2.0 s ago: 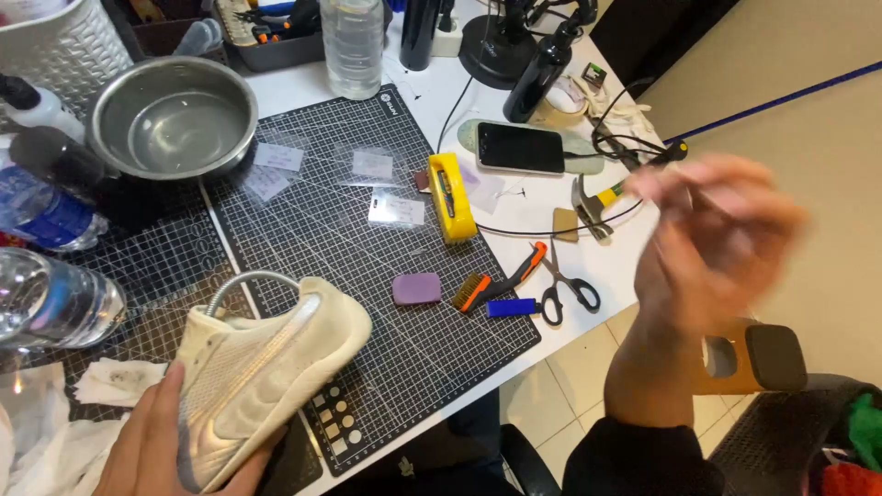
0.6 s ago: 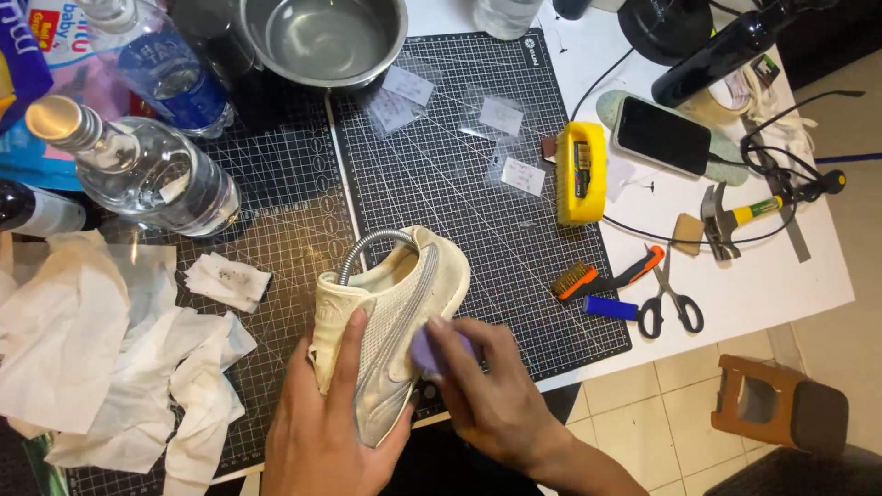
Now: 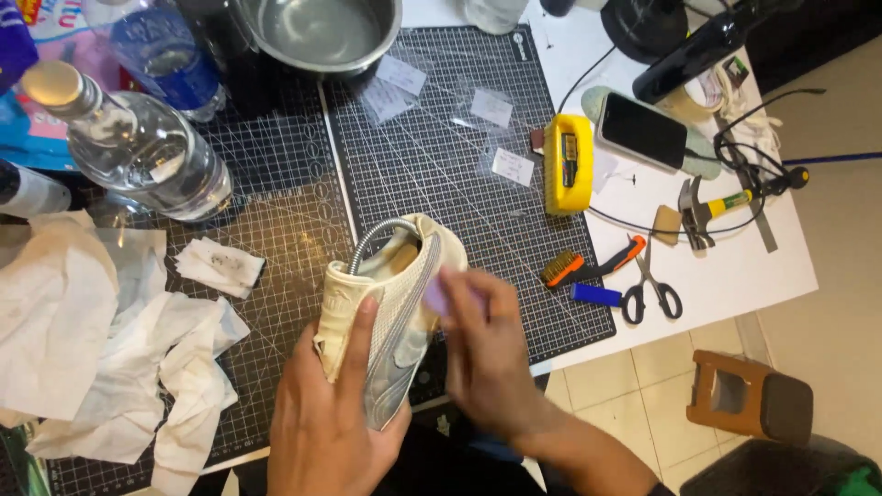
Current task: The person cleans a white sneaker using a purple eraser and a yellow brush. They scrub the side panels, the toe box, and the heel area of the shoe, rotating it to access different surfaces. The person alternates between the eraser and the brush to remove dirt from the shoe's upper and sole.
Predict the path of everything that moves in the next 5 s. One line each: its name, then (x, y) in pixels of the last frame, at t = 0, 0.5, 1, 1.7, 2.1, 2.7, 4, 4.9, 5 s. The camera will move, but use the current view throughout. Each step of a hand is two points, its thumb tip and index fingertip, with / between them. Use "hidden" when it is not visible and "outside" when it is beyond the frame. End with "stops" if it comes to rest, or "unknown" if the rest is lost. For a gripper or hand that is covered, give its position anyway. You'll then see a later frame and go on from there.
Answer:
purple eraser: (444, 295) (462, 246) (446, 310) (440, 299) (468, 277) (460, 280) (404, 313) (420, 293) (368, 368)
left hand: (406, 403)/(366, 303) (398, 398)/(367, 304) (406, 403)/(368, 303) (412, 407)/(369, 309) (409, 402)/(368, 310) (405, 406)/(365, 312) (397, 403)/(356, 307) (395, 408)/(353, 309) (385, 402)/(352, 308)
right hand: (449, 319)/(450, 271) (466, 260)/(463, 221) (452, 333)/(453, 288) (449, 316)/(447, 272) (474, 286)/(472, 248) (468, 287)/(469, 251) (429, 329)/(431, 281) (439, 307)/(444, 262) (400, 380)/(401, 336)

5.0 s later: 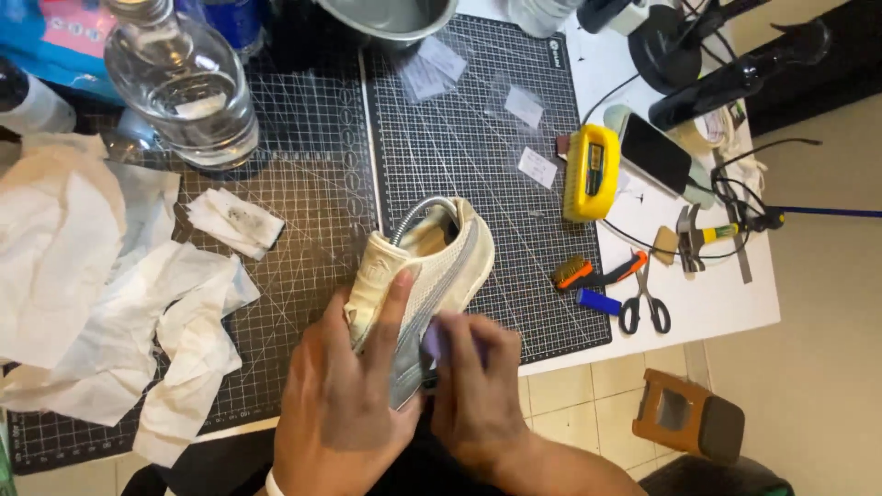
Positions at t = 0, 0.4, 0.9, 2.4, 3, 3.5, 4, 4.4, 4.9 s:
purple eraser: (437, 339) (487, 275) (449, 347) (479, 286) (549, 269) (529, 236) (534, 224) (523, 242) (525, 229)
left hand: (411, 381)/(407, 279) (419, 390)/(408, 285) (423, 392)/(407, 281) (422, 391)/(406, 290) (406, 379)/(390, 238) (402, 389)/(402, 270) (400, 393)/(392, 267) (402, 397)/(397, 266) (406, 399)/(403, 275)
right hand: (446, 358)/(449, 314) (489, 290)/(502, 253) (464, 365)/(466, 323) (484, 301)/(494, 262) (538, 288)/(545, 245) (523, 207)/(520, 218) (536, 199)/(529, 209) (509, 220)/(507, 226) (519, 200)/(515, 218)

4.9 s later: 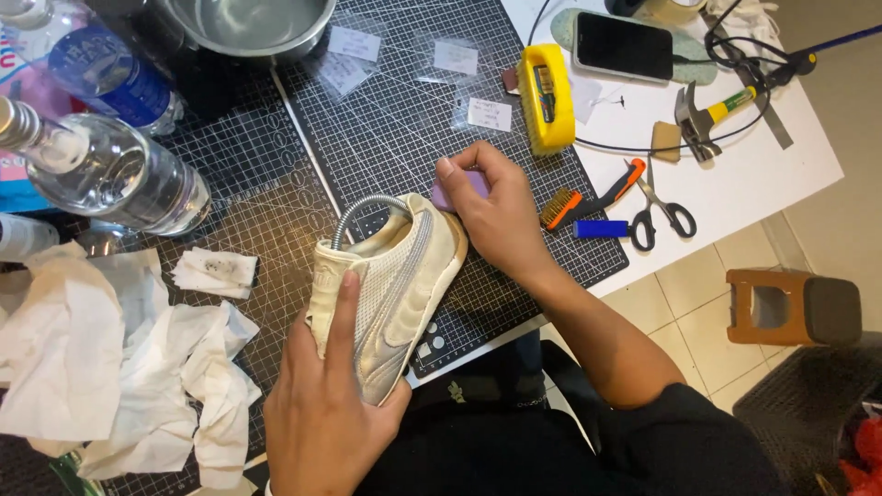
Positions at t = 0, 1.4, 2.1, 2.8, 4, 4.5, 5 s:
purple eraser: (459, 190) (482, 233) (471, 266) (461, 212) (434, 334) (456, 291) (462, 278)
right hand: (439, 164)/(447, 182) (458, 219)/(460, 224) (442, 249)/(451, 242) (438, 188)/(441, 203) (401, 323)/(412, 326) (436, 277)/(445, 298) (448, 262)/(450, 269)

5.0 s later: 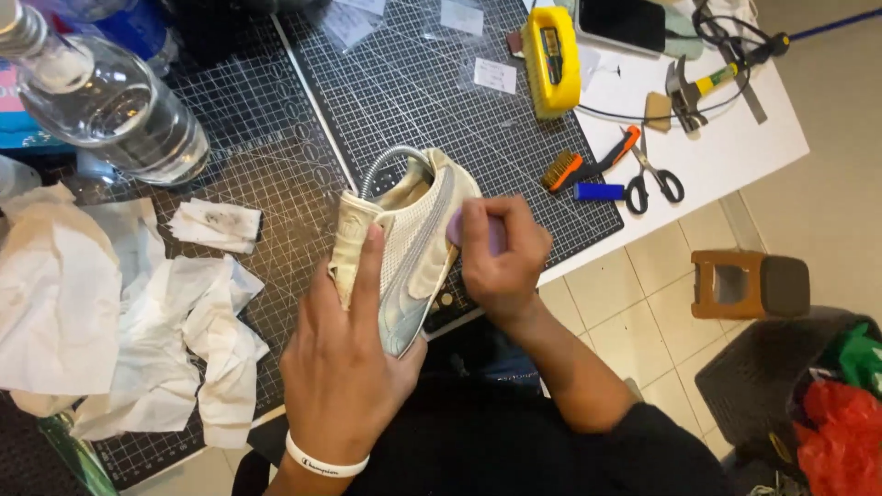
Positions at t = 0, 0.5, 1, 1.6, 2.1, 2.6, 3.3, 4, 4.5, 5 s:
white sneaker: (407, 245) (404, 240) (404, 242) (397, 241) (402, 227) (374, 235) (402, 240) (421, 238) (417, 239) (414, 239)
purple eraser: (475, 231) (459, 288) (479, 225) (470, 214) (510, 190) stops
yellow scrub brush: (553, 62) (553, 62) (553, 62) (553, 62) (553, 62) (448, 214) (523, 143) (518, 138) (511, 182) (519, 211)
left hand: (423, 340)/(374, 228) (420, 342)/(369, 225) (423, 343)/(373, 227) (411, 337)/(365, 222) (392, 318)/(357, 186) (399, 315)/(361, 192) (391, 333)/(366, 200) (404, 337)/(382, 209) (404, 335)/(383, 212) (400, 336)/(376, 210)
right hand: (473, 205)/(473, 214) (432, 272)/(434, 264) (462, 195)/(469, 205) (463, 182)/(474, 206) (559, 124)/(568, 121) (498, 191)/(447, 170) (551, 158)/(520, 118) (563, 148)/(515, 120) (525, 186)/(504, 178) (523, 240)/(512, 196)

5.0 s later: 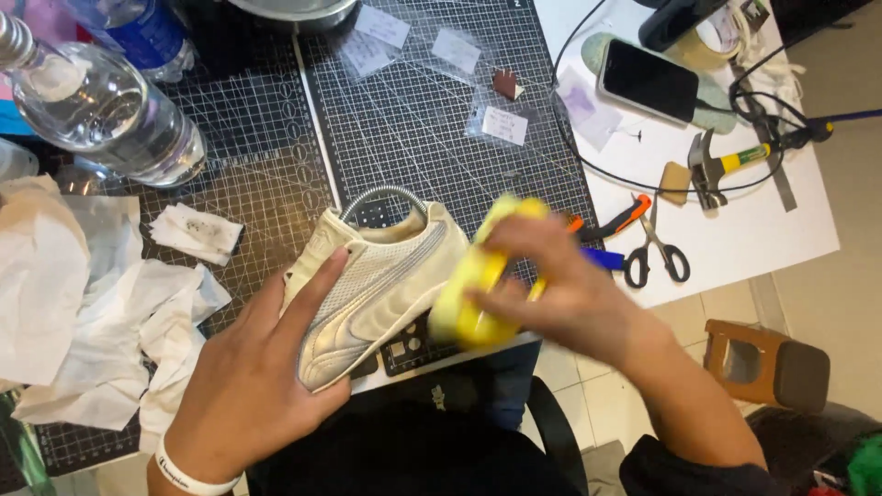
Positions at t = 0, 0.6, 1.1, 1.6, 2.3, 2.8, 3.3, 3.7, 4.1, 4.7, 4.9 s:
white sneaker: (375, 285) (380, 280) (341, 296) (339, 323) (359, 293) (361, 276) (374, 263) (369, 271) (371, 276) (326, 303) (333, 296)
purple eraser: (499, 242) (499, 242) (499, 242) (499, 242) (499, 242) (499, 242) (499, 242) (493, 247) (536, 238) (466, 279) (464, 264)
yellow scrub brush: (492, 273) (546, 193) (425, 253) (406, 214) (508, 151) (557, 161) stops
left hand: (343, 382)/(338, 252) (340, 377)/(336, 246) (309, 375)/(324, 253) (339, 392)/(318, 270) (348, 385)/(317, 265) (311, 327)/(357, 225) (345, 331)/(359, 213) (364, 331)/(340, 207) (350, 339)/(334, 219) (266, 309)/(313, 243) (293, 332)/(310, 246)
right hand: (482, 310)/(483, 259) (583, 215)/(560, 168) (358, 367)/(383, 295) (333, 286)/(340, 237) (450, 144)/(503, 134) (519, 154)/(561, 146) (540, 183)/(541, 178) (506, 255)/(481, 219) (538, 250)/(504, 204) (431, 277)/(417, 266) (460, 237)/(402, 243)

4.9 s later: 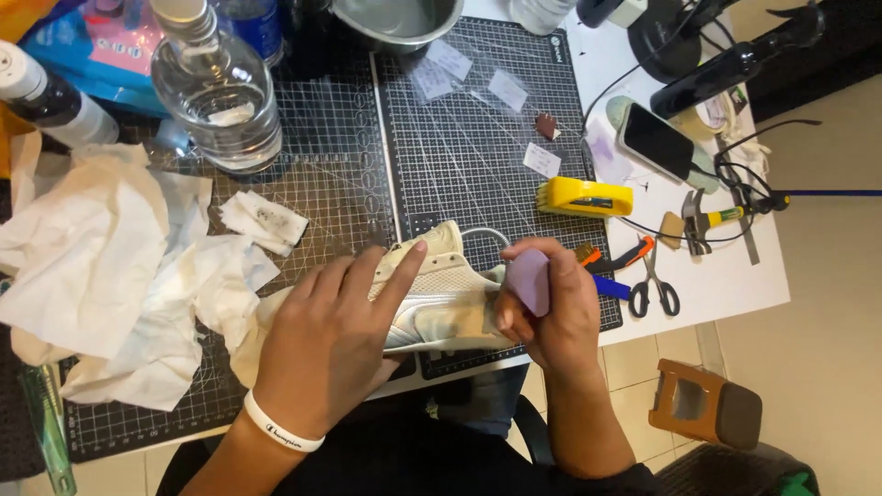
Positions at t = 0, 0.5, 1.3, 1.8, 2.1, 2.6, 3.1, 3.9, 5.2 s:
white sneaker: (420, 296) (408, 276) (397, 270) (398, 275) (400, 278) stops
purple eraser: (528, 281) (468, 313) (459, 289) (459, 322) (461, 323) (449, 289) (457, 287) (458, 269) (463, 272)
left hand: (368, 328)/(417, 248) (378, 315)/(405, 223) (370, 261)/(397, 225) (372, 267)/(393, 229) (368, 268)/(394, 229) (366, 269)/(393, 229) (374, 273)/(392, 231) (357, 270)/(391, 231) (355, 269)/(392, 234)
right hand: (564, 255)/(505, 255) (459, 282)/(449, 297) (424, 257)/(428, 266) (414, 297)/(426, 309) (416, 305)/(431, 315) (413, 265)/(422, 277) (421, 264)/(428, 277) (430, 243)/(441, 258) (440, 244)/(449, 256)

